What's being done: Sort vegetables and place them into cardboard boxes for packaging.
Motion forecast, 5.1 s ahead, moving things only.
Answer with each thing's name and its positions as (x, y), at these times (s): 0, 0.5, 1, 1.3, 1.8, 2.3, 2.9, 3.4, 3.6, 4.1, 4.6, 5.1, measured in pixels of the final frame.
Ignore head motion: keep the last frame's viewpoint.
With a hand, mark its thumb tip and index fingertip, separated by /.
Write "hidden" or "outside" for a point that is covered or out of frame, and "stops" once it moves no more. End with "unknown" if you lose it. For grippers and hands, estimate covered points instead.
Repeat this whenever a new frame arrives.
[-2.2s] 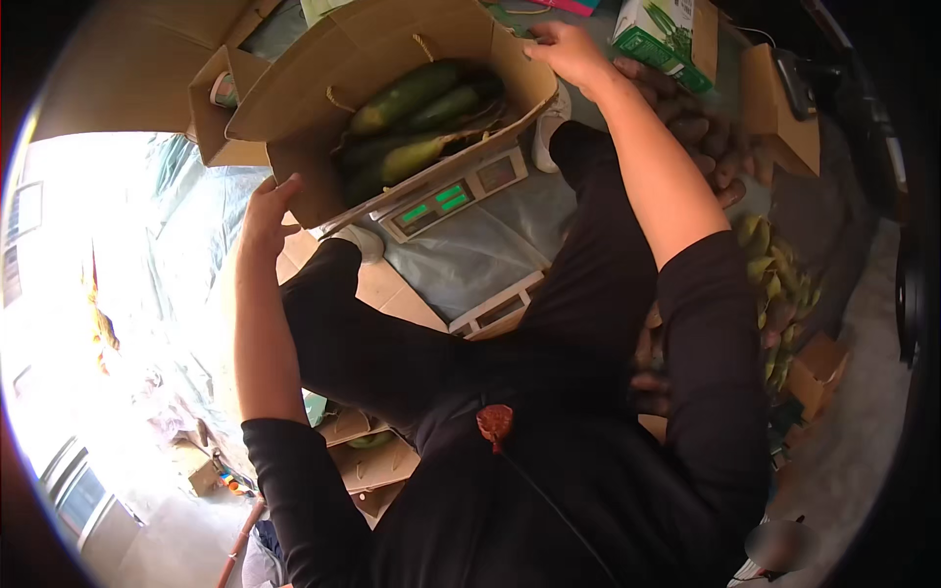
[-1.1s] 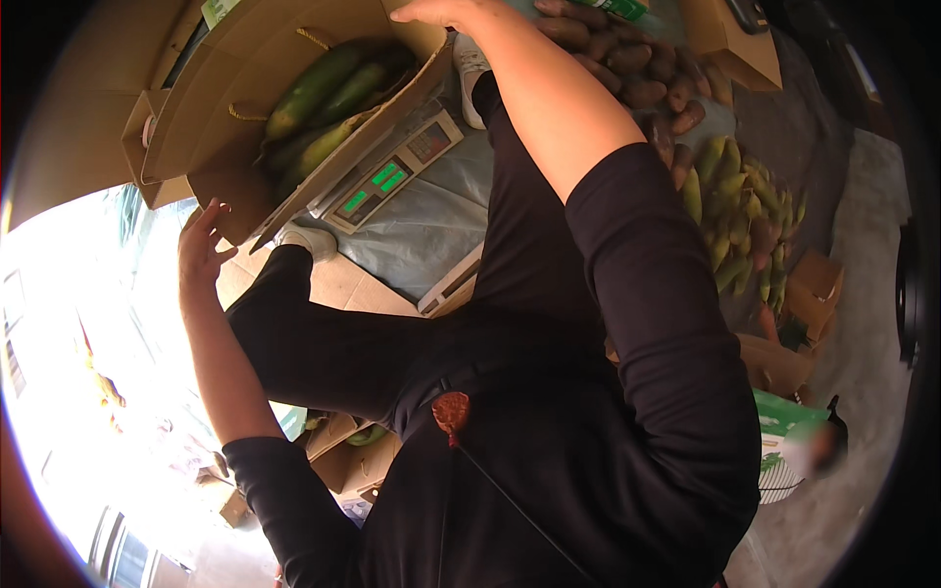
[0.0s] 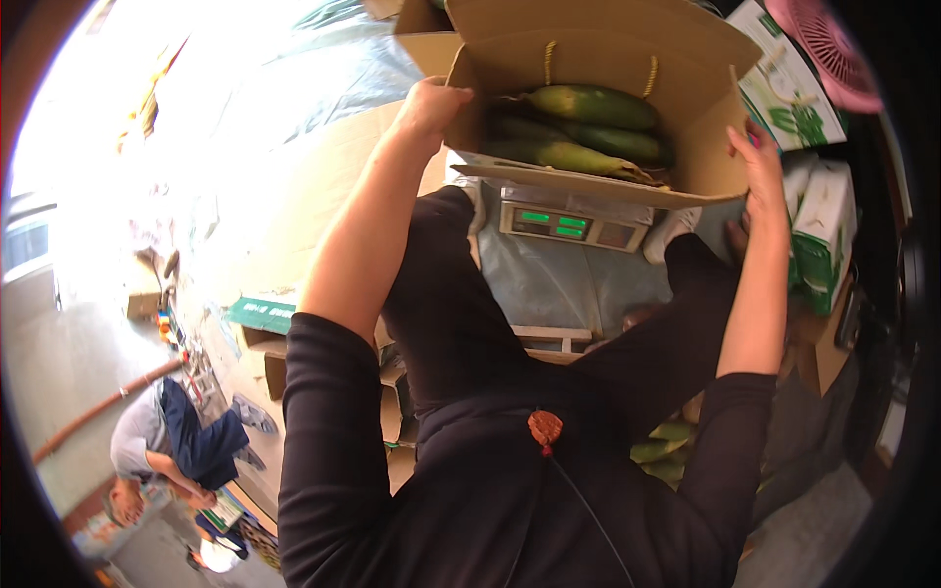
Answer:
green and white cardboard gift box: (591, 118) (314, 134) (304, 268) (282, 285) (337, 281) stops
green and white cardboard gift box: (823, 228) (823, 228) (823, 228) (823, 228) (823, 228) (823, 228) (823, 228) (886, 259) (891, 257) (897, 321) (788, 99) (601, 112)
left hand: (471, 90)/(469, 87) (245, 140)/(251, 148) (262, 262)/(266, 256) (235, 285)/(220, 275) (203, 234)/(191, 226) (501, 120)/(523, 88) (516, 174)/(529, 155) (532, 174)/(544, 157) (538, 175)/(553, 155) (550, 170)/(569, 147) (530, 121)/(535, 70) (552, 149)/(571, 97)
right hand: (730, 126)/(735, 119) (484, 42)/(516, 4) (370, 233)/(386, 233) (333, 261)/(345, 224) (379, 121)/(377, 99) (771, 182)/(772, 175) (806, 285)/(804, 295) (826, 276)/(816, 283) (829, 260)/(822, 265) (888, 311)/(884, 308) (893, 294)/(897, 295) (704, 199)/(703, 186)

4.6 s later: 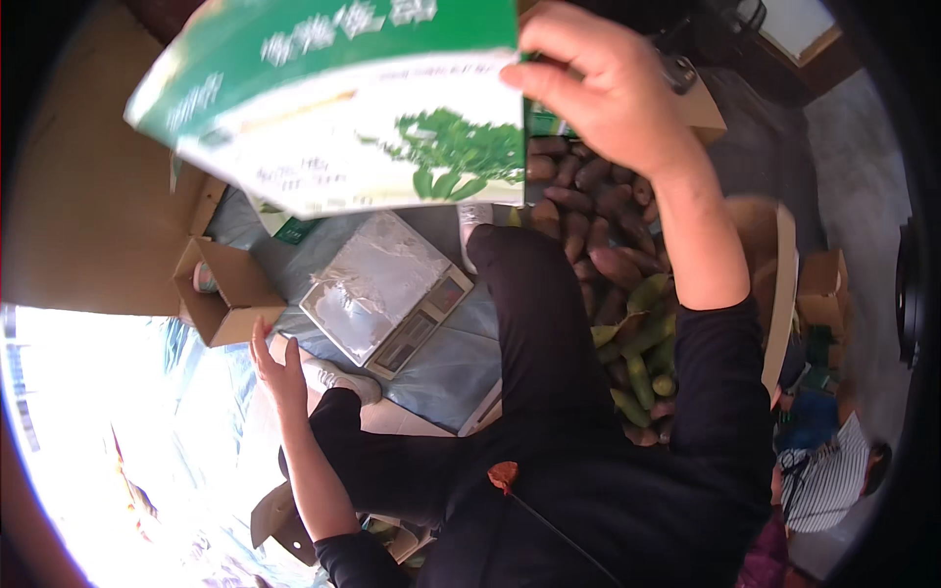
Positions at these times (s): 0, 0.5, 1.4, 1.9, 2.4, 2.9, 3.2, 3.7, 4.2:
green and white cardboard gift box: (353, 110) (326, 268) (353, 274) (336, 272) (336, 268) (346, 267) (337, 274) (337, 265) (334, 267)
green radish: hidden hidden (648, 292) (648, 292) (650, 292) (580, 183) (404, 214) hidden hidden
left hand: (291, 343)/(260, 317) (308, 351)/(276, 322) (356, 395)/(333, 350) (343, 372)/(327, 330) (331, 355)/(330, 342) (334, 357)/(333, 341) (331, 355)/(326, 341) stops
right hand: (520, 72)/(526, 63) (431, 225)/(421, 218) (601, 215)/(596, 207) (621, 321)/(620, 326) (610, 309)/(610, 312) (603, 171)/(614, 173) (351, 160)/(365, 150) (319, 273)/(324, 261) (594, 295)/(591, 290)

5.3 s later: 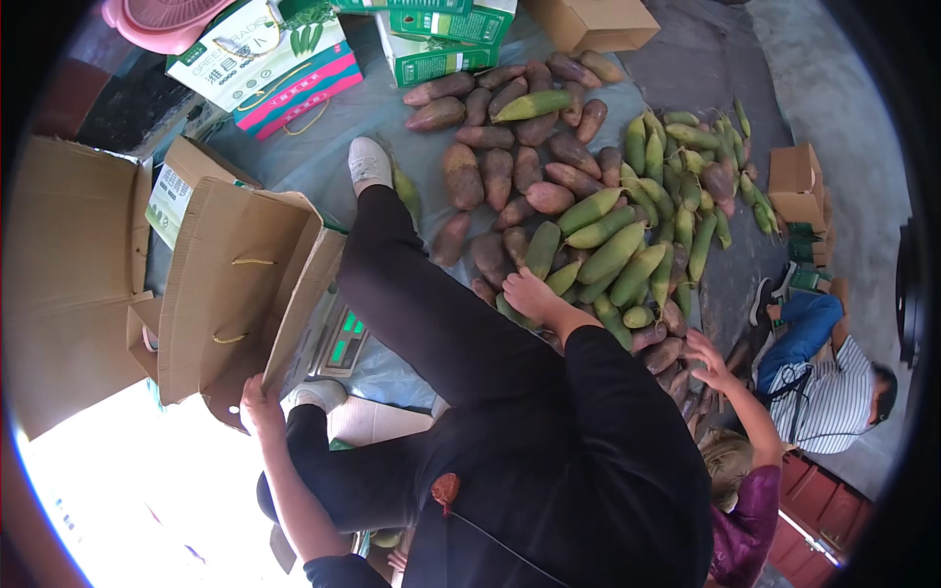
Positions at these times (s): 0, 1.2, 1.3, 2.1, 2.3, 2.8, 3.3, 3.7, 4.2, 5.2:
green radish: (515, 309) (456, 145) (435, 139) (293, 268) stops
green radish: hidden hidden hidden hidden hidden hidden hidden (561, 282) (561, 282) (533, 265)
right hand: (516, 300)/(516, 297) (481, 143)/(485, 143) (459, 135)/(462, 134) (319, 219)/(321, 200) (521, 193)/(521, 190) (561, 247)/(558, 243) (514, 249)/(516, 251) (521, 278)/(518, 278) (563, 296)/(566, 298) (532, 267)/(547, 250)

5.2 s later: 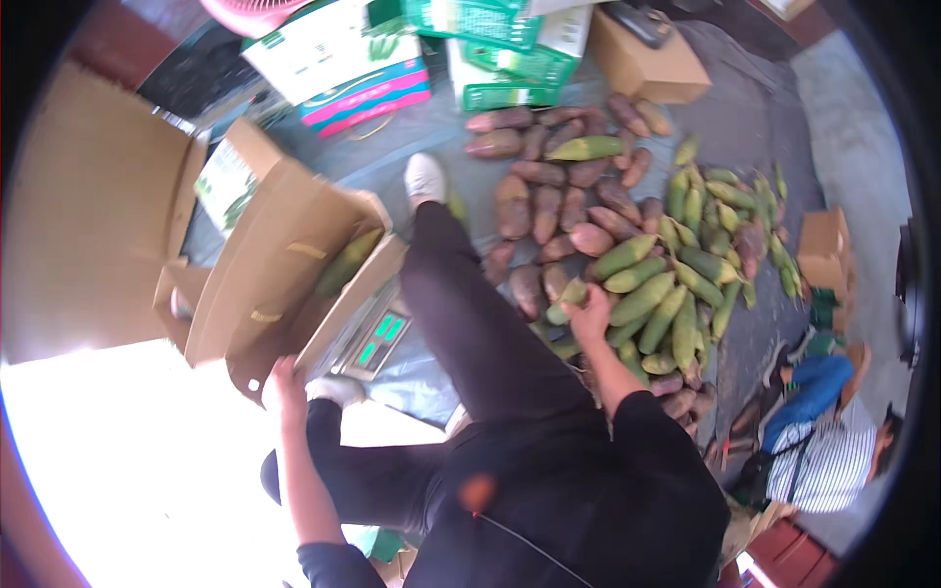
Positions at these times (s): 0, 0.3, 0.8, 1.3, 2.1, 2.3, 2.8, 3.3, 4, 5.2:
green and white cardboard gift box: (301, 279) (293, 284) (286, 282) (294, 284) (299, 282) (297, 281) (294, 283) (294, 282) (283, 291) (292, 283)
green radish: (568, 301) (511, 187) (287, 292) (307, 294) (333, 297) (333, 297) (333, 297) hidden hidden hidden
green radish: (641, 300) (641, 300) (641, 300) (641, 300) (650, 295) (643, 293) (570, 184) (255, 273) (307, 299) (307, 299)
right hand: (566, 304)/(582, 289) (520, 208)/(538, 168) (275, 294)/(283, 243) (571, 234)/(576, 224) (624, 313)/(619, 306) (632, 309)/(625, 294) (570, 210)/(586, 160) (267, 305)/(275, 230) (580, 300)/(583, 288) (646, 304)/(664, 285)

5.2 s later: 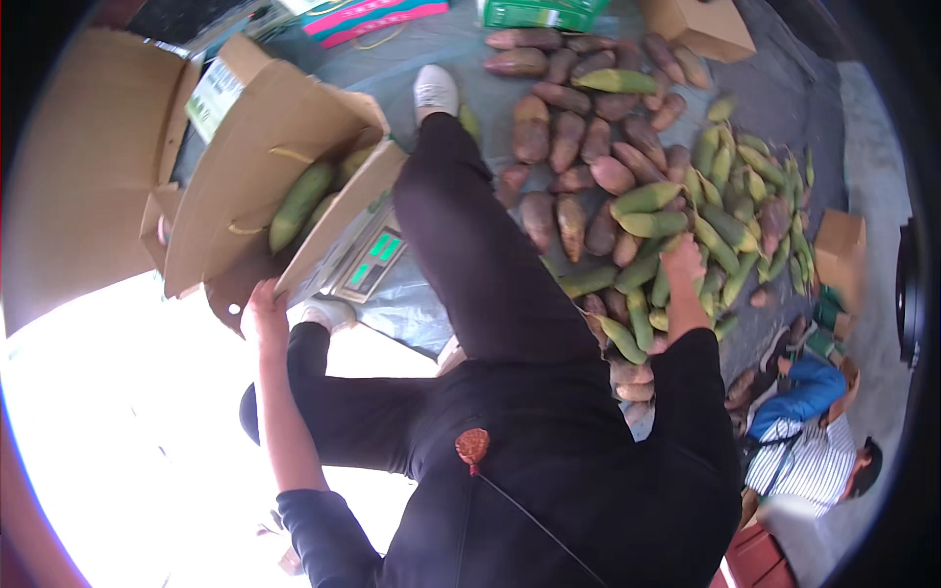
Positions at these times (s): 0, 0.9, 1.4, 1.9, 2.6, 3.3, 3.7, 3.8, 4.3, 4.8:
green radish: (669, 272) (337, 91) (330, 154) stops
green radish: hidden hidden hidden (690, 277) (674, 255) (464, 70) (273, 195) (292, 217) stops
right hand: (664, 256)/(685, 240) (293, 129)/(265, 61) (542, 117)/(544, 91) (694, 257)/(711, 255) (664, 255)/(662, 262) (497, 119)/(471, 74) (298, 154)/(268, 119) (312, 136)/(293, 96) (637, 181)/(638, 169) (640, 250)/(637, 238)

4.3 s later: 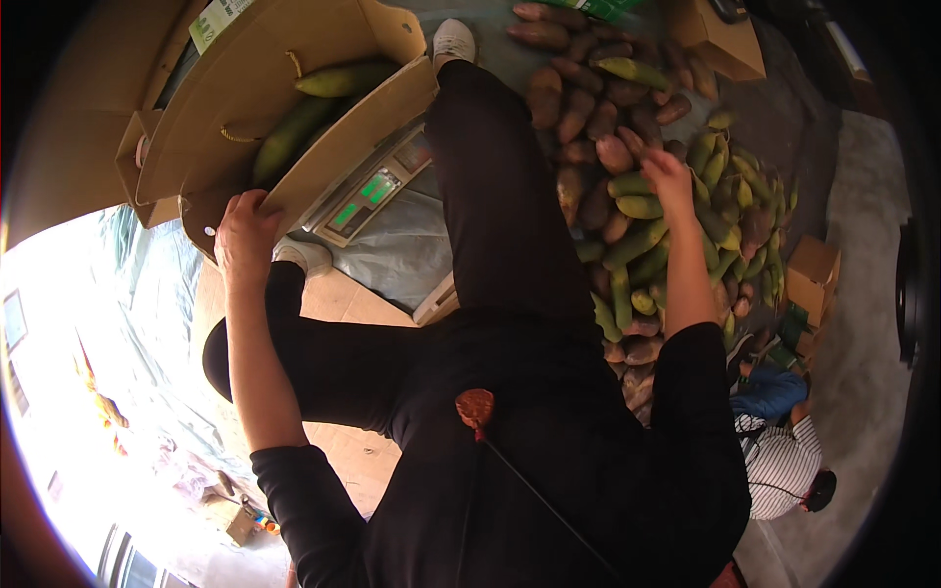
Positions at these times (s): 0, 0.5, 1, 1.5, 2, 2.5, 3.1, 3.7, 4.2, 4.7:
green radish: hidden hidden (663, 241) (663, 241) (618, 249) (605, 70) (323, 114) stops
left hand: (275, 216)/(261, 195) (272, 214)/(257, 190) (263, 216)/(251, 194) (262, 218)/(246, 198) (279, 221)/(264, 199) (270, 211)/(261, 199) (240, 211)/(234, 202) (225, 204)/(223, 196) (179, 220)/(166, 214) (197, 226)/(197, 228)
right hand: (643, 159)/(643, 149) (630, 228)/(628, 217) (593, 256)/(594, 252) (629, 237)/(631, 248) (624, 241)/(627, 246) (600, 125)/(613, 96) (339, 28)/outside outside (399, 9)/outside (399, 21)/(403, 17)

